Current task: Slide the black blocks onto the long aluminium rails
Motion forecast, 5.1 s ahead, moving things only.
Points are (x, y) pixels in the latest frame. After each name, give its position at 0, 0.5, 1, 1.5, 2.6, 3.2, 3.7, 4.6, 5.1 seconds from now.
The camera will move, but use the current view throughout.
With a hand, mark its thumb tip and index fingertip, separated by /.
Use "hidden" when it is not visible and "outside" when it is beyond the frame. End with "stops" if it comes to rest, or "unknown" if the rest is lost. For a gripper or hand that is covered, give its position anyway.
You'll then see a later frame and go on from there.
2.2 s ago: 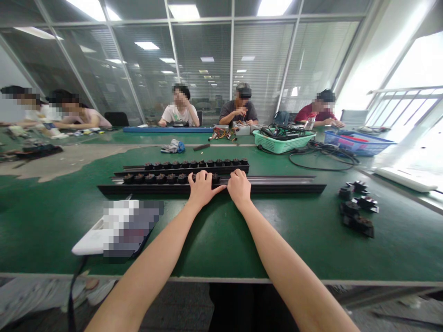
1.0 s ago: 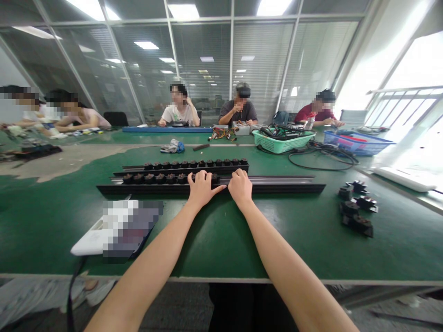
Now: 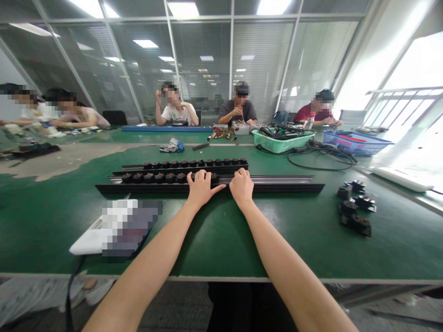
right hand: (237, 179)/(233, 178) (241, 178)/(234, 177) (239, 178)/(233, 178) (239, 177)/(233, 178) (244, 181)/(233, 176) stops

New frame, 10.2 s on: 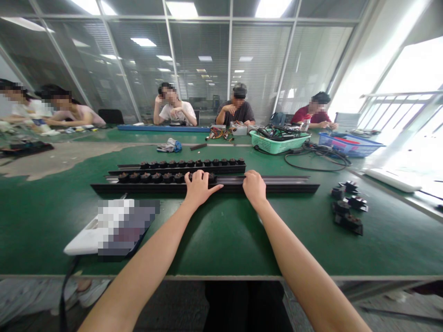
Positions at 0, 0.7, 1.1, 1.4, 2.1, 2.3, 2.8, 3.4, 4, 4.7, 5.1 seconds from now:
right hand: (249, 178)/(242, 178) (248, 178)/(242, 178) (249, 178)/(242, 178) (252, 178)/(244, 177) (252, 178)/(245, 177) (252, 178)/(245, 177) (253, 178)/(246, 177) (252, 178)/(247, 178) (254, 179)/(245, 175) (257, 180)/(248, 175) (258, 180)/(248, 175)

